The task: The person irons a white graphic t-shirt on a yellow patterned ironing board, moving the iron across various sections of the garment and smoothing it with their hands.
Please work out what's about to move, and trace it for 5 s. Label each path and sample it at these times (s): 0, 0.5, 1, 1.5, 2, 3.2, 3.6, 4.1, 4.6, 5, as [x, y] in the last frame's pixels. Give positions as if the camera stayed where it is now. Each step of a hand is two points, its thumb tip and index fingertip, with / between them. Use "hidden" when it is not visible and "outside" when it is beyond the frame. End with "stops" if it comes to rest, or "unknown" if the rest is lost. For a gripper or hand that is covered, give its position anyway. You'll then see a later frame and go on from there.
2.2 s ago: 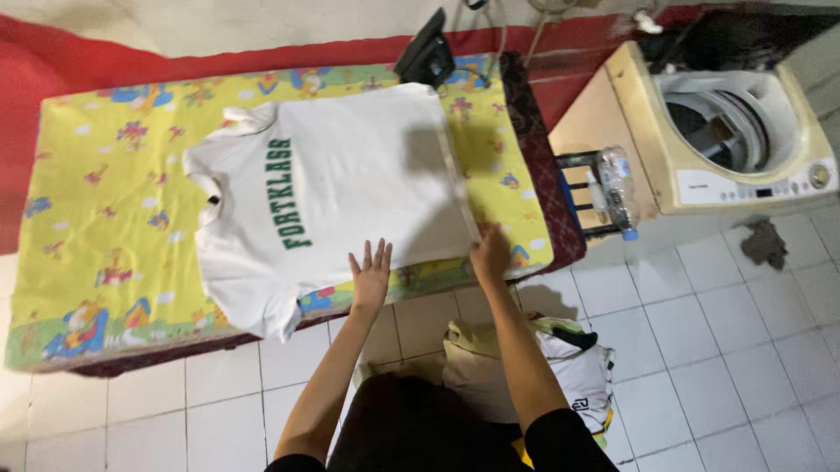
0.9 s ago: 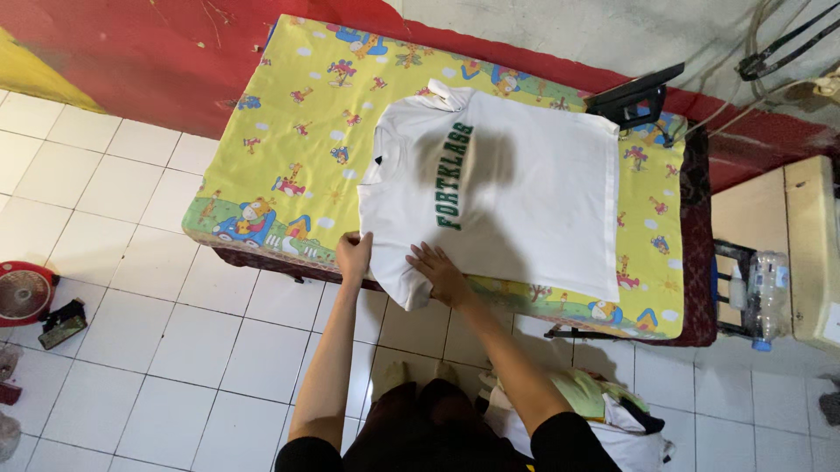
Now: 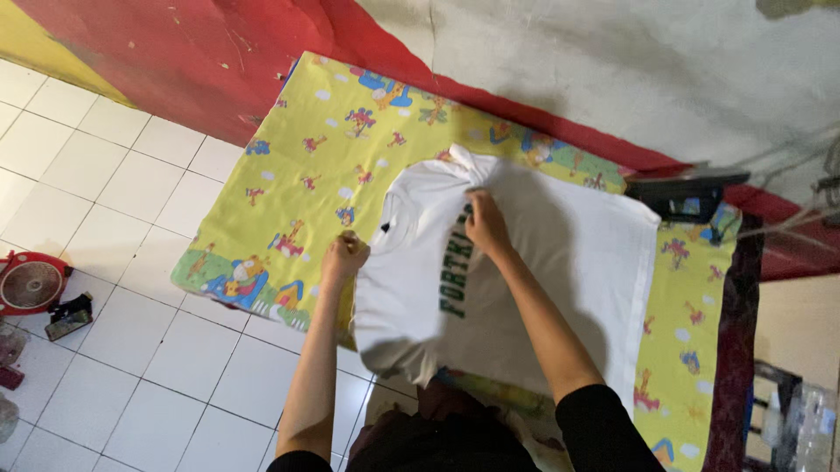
white t-shirt with green lettering: [499, 275] [504, 275] [505, 276] [507, 268] [494, 269] [511, 292] [512, 288] [499, 278] [482, 282] [472, 279]
left hand: [367, 248]/[355, 246] [410, 183]/[397, 182] [424, 164]/[430, 153] [415, 152]/[412, 128] [401, 227]/[384, 203] [388, 357]/[364, 346] [416, 363]/[406, 345] [529, 320]/[524, 291] [587, 280]/[581, 247] [615, 268]/[613, 235]
right hand: [471, 216]/[469, 191] [467, 163]/[477, 147] [483, 145]/[486, 127] [499, 133]/[519, 105] [449, 229]/[461, 202] [435, 382]/[453, 370] [481, 373]/[485, 374] [541, 323]/[558, 300] [636, 250]/[660, 242] [656, 224]/[664, 220]

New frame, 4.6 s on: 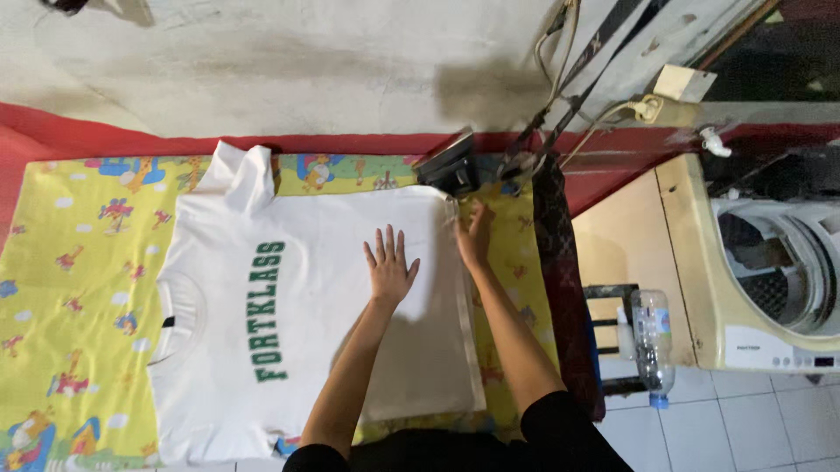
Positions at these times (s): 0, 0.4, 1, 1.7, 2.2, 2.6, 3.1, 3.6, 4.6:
black clothes iron: [448, 165] [448, 160] [505, 177] stops
left hand: [418, 260]/[399, 231] [445, 235]/[431, 204] [444, 222]/[439, 196] [438, 216]/[446, 213] [445, 214]/[452, 213] [449, 212]/[454, 207] [446, 198]/[450, 193] [436, 192]/[432, 184] [471, 274]/[457, 239]
right hand: [451, 211]/[471, 195] [459, 179]/[468, 171] [505, 193]/[518, 186] [452, 261]/[457, 262] [459, 262]/[463, 267] [461, 260]/[464, 265] [460, 261]/[461, 268] [467, 259]/[467, 260] [462, 328]/[472, 332]

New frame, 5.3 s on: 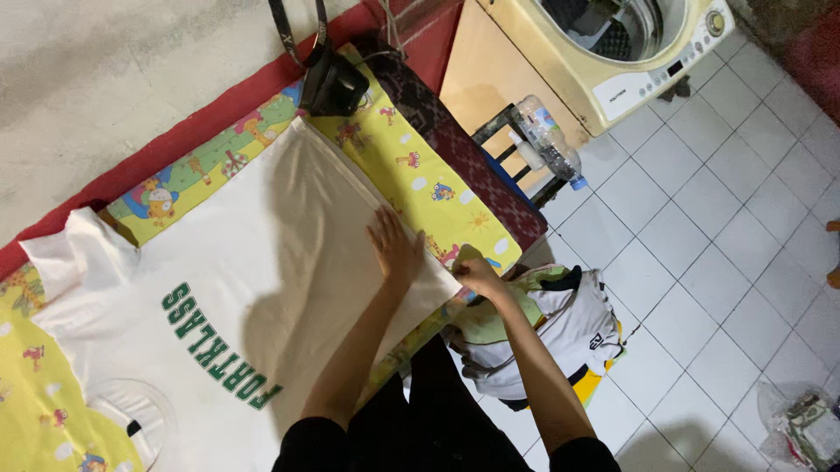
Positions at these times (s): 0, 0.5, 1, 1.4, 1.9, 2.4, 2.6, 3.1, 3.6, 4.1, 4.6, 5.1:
white t-shirt with green lettering: [249, 315] [250, 315] [244, 335] [238, 340] [240, 330] [249, 324] [249, 324] [249, 324] [251, 343] [249, 346] [252, 338] [248, 339]
black clothes iron: [331, 84] [331, 84] [321, 95] [284, 111] [323, 308] [335, 324] [358, 354] [380, 353] [395, 347] [416, 314] [411, 345] [403, 360]
left hand: [422, 231]/[388, 208] [357, 221]/[330, 201] [319, 235]/[282, 217] [308, 241]/[265, 230] [253, 327]/[219, 317] [279, 368]/[246, 360] [282, 370]/[251, 359] [304, 376]/[285, 361] [359, 403]/[346, 393] [315, 441]/[323, 437] [305, 445]/[309, 436] [298, 441]/[302, 432]
right hand: [454, 277]/[450, 273] [397, 259]/[384, 233] [330, 107]/[354, 79] [301, 115]/[313, 97] [325, 312]/[340, 287] [328, 324]/[337, 293] [355, 354]/[362, 321] [375, 349]/[384, 317] [377, 336]/[389, 305] [402, 308]/[414, 278] [401, 338]/[407, 304] [394, 354]/[407, 326]

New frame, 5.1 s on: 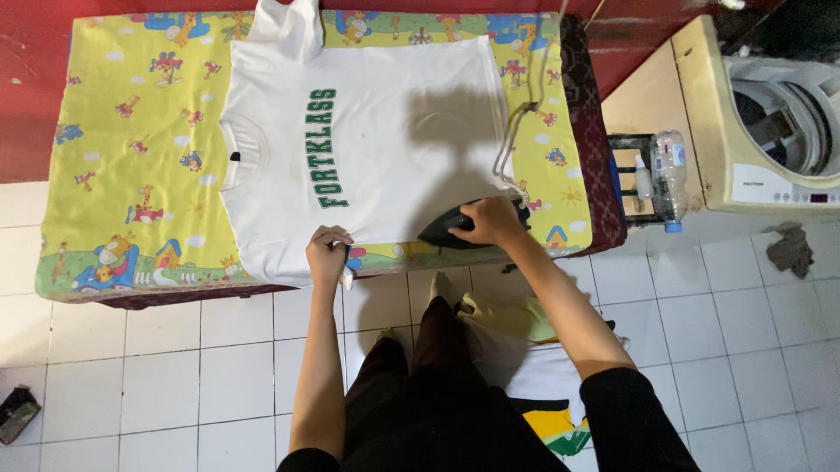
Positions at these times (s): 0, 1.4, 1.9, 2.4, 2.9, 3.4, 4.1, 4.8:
white t-shirt with green lettering: [366, 146] [376, 151] [373, 147] [370, 151] [370, 147] [366, 156] [359, 156] [351, 170]
black clothes iron: [470, 224] [431, 212] [461, 198] [475, 213] [489, 182] [495, 156] [482, 124] [454, 115]
left hand: [338, 245]/[348, 239] [338, 256]/[346, 253] [363, 216]/[355, 211] [375, 211]/[369, 200] [376, 208]/[368, 199] [373, 198]/[369, 196] [390, 126]/[387, 104] [381, 78]/[377, 64]
right hand: [452, 234]/[474, 222] [411, 218]/[434, 206] [440, 199]/[465, 191] [459, 220]/[485, 210] [470, 180]/[491, 170] [479, 139]/[504, 141] [464, 111]/[485, 112] [436, 111]/[458, 111]

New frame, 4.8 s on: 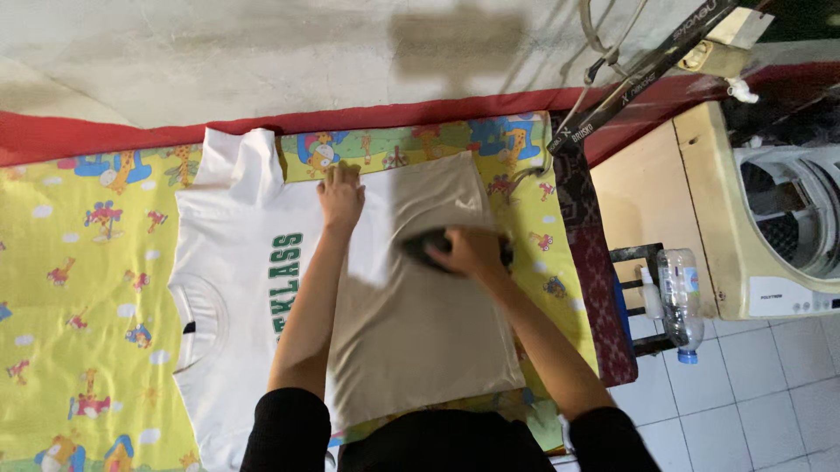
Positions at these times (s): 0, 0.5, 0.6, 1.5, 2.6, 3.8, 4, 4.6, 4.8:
black clothes iron: [449, 250] [436, 210] [434, 224] [473, 258] [473, 209] [479, 188] [465, 191] stops
left hand: [361, 190]/[356, 174] [353, 173]/[344, 164] [352, 172]/[345, 166] [449, 169]/[446, 160] [422, 165]/[413, 160] [406, 155]/[393, 159] [404, 166]/[395, 161] [383, 169]/[373, 169] [382, 169]/[371, 170]
right hand: [428, 249]/[453, 242] [416, 197]/[444, 203] [411, 217]/[438, 216] [467, 243]/[486, 254] [464, 188]/[485, 191] [466, 168]/[486, 164] [456, 168]/[477, 168] [453, 167]/[471, 163] [446, 172]/[467, 166]

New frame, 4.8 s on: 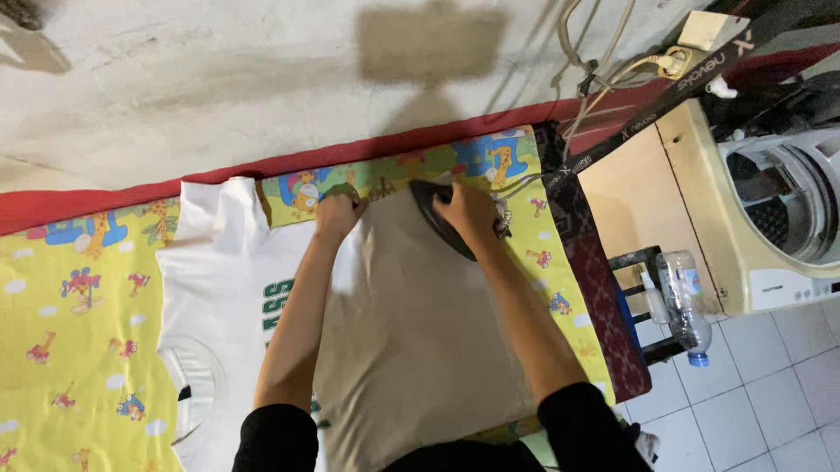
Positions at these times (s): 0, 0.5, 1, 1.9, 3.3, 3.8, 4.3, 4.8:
white t-shirt with green lettering: [335, 338] [337, 338] [343, 334] [336, 331] [321, 345] [331, 356] stops
black clothes iron: [450, 218] [432, 221] [433, 225] [396, 222] [387, 294] [372, 289] [347, 266] [326, 246]
left hand: [367, 205]/[356, 206] [361, 199]/[349, 208] [341, 217]/[325, 220] [300, 221]/[285, 212] [292, 299]/[271, 282] [269, 313]/[261, 298] [263, 318]/[253, 302] [263, 320]/[251, 306]
right hand: [433, 205]/[453, 196] [417, 204]/[434, 194] [414, 207]/[435, 200] [376, 212]/[395, 201] [375, 309]/[392, 288] [364, 303]/[376, 279] [342, 282]/[349, 257] [317, 258]/[323, 233]

